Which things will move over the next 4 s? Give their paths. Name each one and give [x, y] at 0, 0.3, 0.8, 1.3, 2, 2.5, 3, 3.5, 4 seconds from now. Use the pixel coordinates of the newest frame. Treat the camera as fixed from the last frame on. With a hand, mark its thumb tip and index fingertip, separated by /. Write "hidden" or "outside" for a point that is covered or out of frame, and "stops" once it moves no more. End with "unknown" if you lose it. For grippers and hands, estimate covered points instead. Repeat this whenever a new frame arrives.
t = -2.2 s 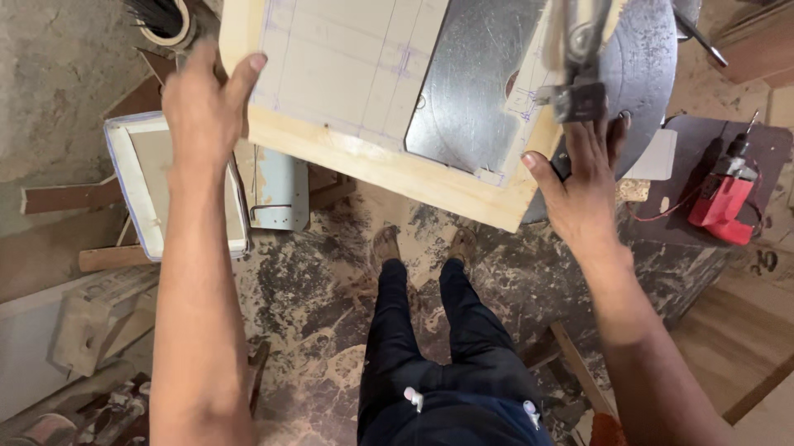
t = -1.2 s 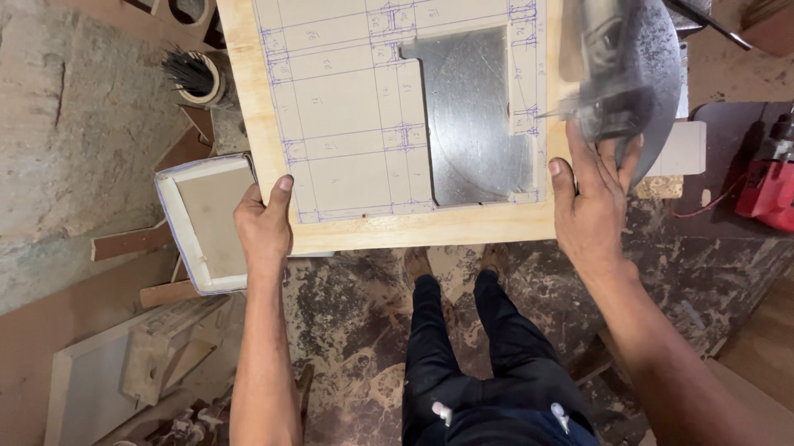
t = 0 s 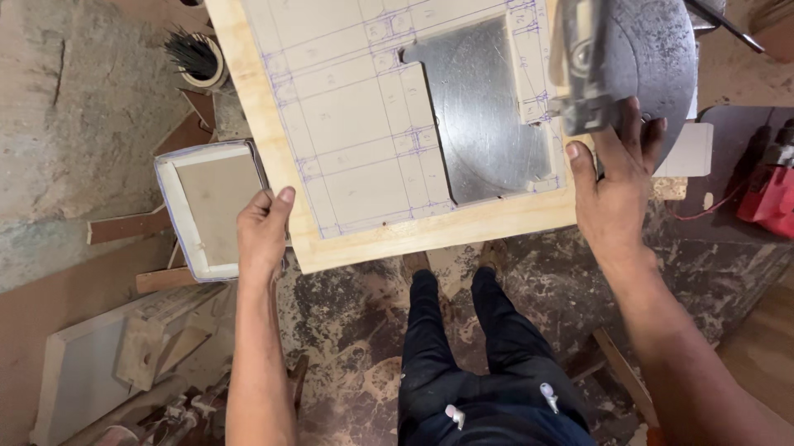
plywood board with paper template: [372, 56] [339, 68] [322, 150] [321, 153] [331, 174] [370, 225] [369, 224] [375, 219] [376, 220]
left hand: [288, 193]/[295, 206] [323, 244]/[313, 268] [309, 282]/[328, 274] [225, 233]/[239, 215] [250, 267]/[265, 253] [322, 335]/[336, 316] [433, 247]/[429, 234] [537, 106]/[536, 54] [531, 112]/[538, 98]
right hand: [569, 146]/[586, 108] [578, 141]/[585, 120] [612, 112]/[606, 114] [600, 104]/[596, 90] [610, 76]/[606, 75] [612, 61]/[611, 39] [587, 51]/[601, 38] [613, 40]/[624, 27] [608, 39]/[621, 30]

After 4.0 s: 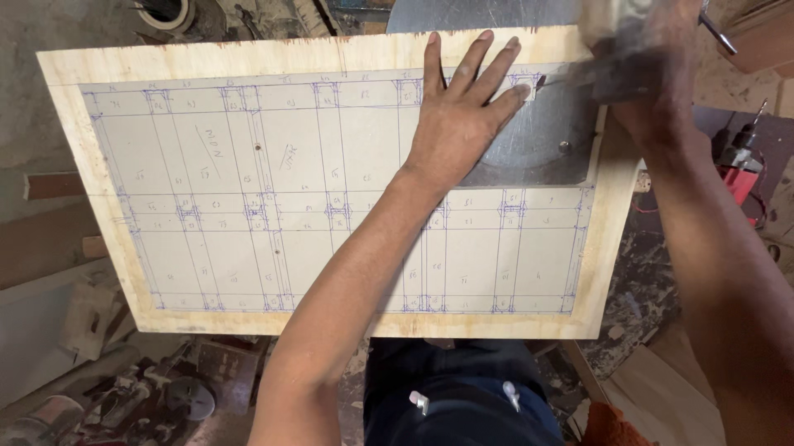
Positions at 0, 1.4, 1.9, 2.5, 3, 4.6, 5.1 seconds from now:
plywood board with paper template: [335, 213] [319, 192] [301, 157] [294, 150] [289, 151] [306, 153] [461, 178]
small wood offcut: hidden [529, 120] [524, 156] [522, 164] [518, 161] hidden [242, 270]
left hand: [511, 109]/[519, 95] [517, 129]/[524, 117] [511, 154]/[520, 148] [512, 163]/[514, 156] [508, 160]/[517, 154] [371, 294]/[366, 281] [249, 262]/[201, 272]
right hand: [603, 38]/[618, 30] [625, 81]/[646, 59] [624, 125]/[641, 104] [618, 137]/[632, 130] [612, 141]/[623, 135] [603, 104]/[633, 91] [480, 182]/[492, 167]

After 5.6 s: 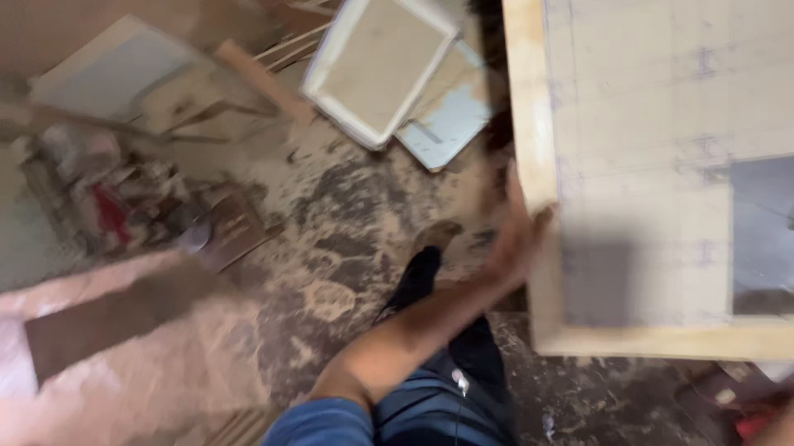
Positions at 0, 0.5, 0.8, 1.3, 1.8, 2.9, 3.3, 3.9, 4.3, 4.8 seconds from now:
plywood board with paper template: [670, 149] [696, 121] [728, 121] outside outside outside outside outside stops
small wood offcut: [335, 88] [330, 59] [326, 42] stops
left hand: [549, 206]/[508, 160] [564, 174]/[503, 115] [567, 217]/[538, 191] [599, 84]/[585, 63] [633, 55]/[624, 40] [633, 48]/[623, 37] [638, 47]/[625, 35] stops
right hand: [661, 205]/[671, 202] [703, 303]/[688, 294] [591, 276]/[625, 276] [708, 250]/[750, 243] [739, 252]/[793, 240] [744, 246]/outside [743, 246]/[790, 240] [743, 245]/[793, 240] stops

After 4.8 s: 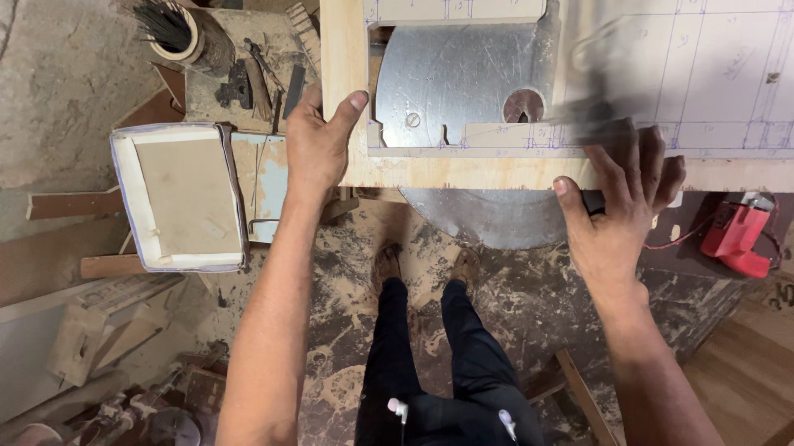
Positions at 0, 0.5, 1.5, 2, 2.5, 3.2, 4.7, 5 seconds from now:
plywood board with paper template: [614, 74] [611, 73] [621, 76] [604, 75] [584, 69] [518, 56] [410, 88] [389, 101]
left hand: [362, 97]/[352, 84] [365, 91]/[355, 78] [370, 93]/[359, 79] [369, 90]/[359, 78] [357, 115]/[353, 106] [361, 163]/[353, 152] [290, 182]/[210, 176] [227, 131]/[206, 122]
right hand: [556, 179]/[587, 146] [552, 182]/[586, 146] [556, 180]/[590, 159] [558, 179]/[595, 153] [571, 167]/[595, 171] [577, 152]/[589, 133] [505, 199]/[551, 144] [526, 195]/[557, 144]

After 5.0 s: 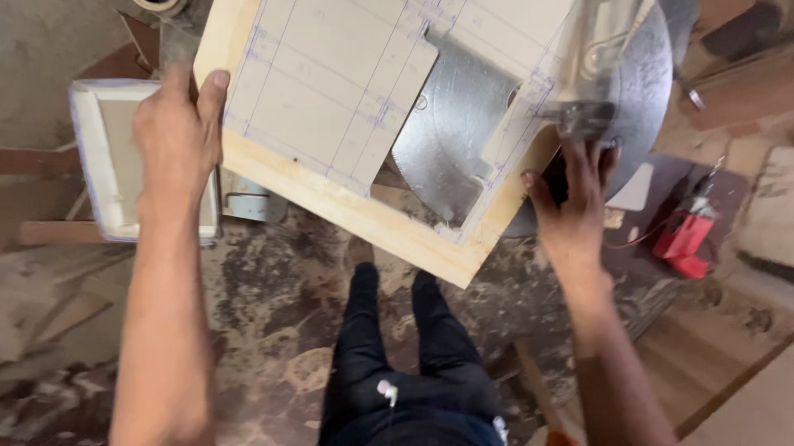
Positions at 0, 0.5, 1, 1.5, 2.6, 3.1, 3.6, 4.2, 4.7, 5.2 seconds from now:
plywood board with paper template: [403, 62] [391, 73] [393, 74] [383, 68] [384, 69] [385, 64] [390, 66] [389, 63] [387, 64] [382, 68]
left hand: [219, 77]/[194, 64] [255, 186]/[250, 196] [247, 171]/[241, 181] [245, 170]/[241, 180] [247, 158]/[244, 166] [248, 156]/[244, 164] [250, 151]/[247, 161] [244, 145]/[244, 154] stops
right hand: [530, 174]/[567, 124] [553, 167]/[565, 131] [529, 239]/[547, 204] [528, 234]/[548, 201] [527, 229]/[545, 195] [528, 226]/[546, 192] [532, 223]/[550, 189] stops

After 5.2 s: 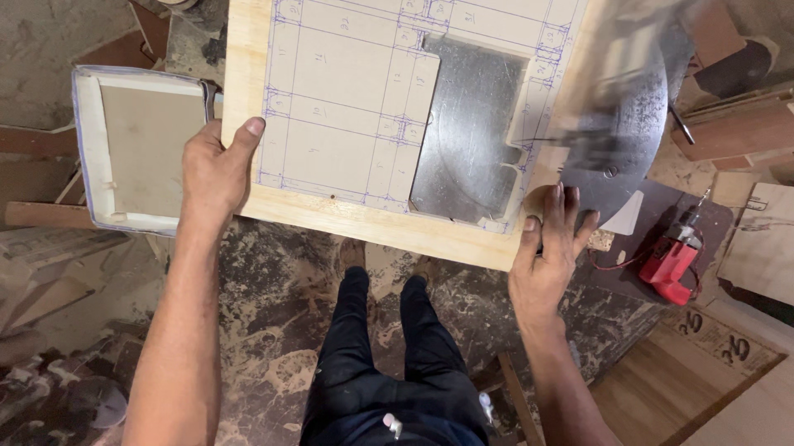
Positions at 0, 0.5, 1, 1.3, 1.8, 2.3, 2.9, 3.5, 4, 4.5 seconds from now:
plywood board with paper template: [403, 62] [402, 52] [373, 51] [338, 33] [298, 113] [293, 114] [293, 118] [302, 140] [325, 192] [329, 194]
left hand: [257, 122]/[253, 134] [250, 134]/[258, 150] [189, 72]/[214, 77] [205, 92]/[212, 99] [256, 242]/[270, 251] [255, 252]/[269, 255] [262, 253]/[276, 257] [286, 280]/[289, 300] [475, 174]/[488, 111] [480, 167]/[493, 104]
right hand: [530, 221]/[550, 191] [542, 210]/[562, 179] [545, 199]/[557, 169] [549, 193]/[556, 166] [533, 179]/[560, 166] [537, 175]/[555, 167] [539, 175]/[559, 163] [552, 165]/[574, 145] [565, 123]/[568, 108] [564, 109]/[577, 78]

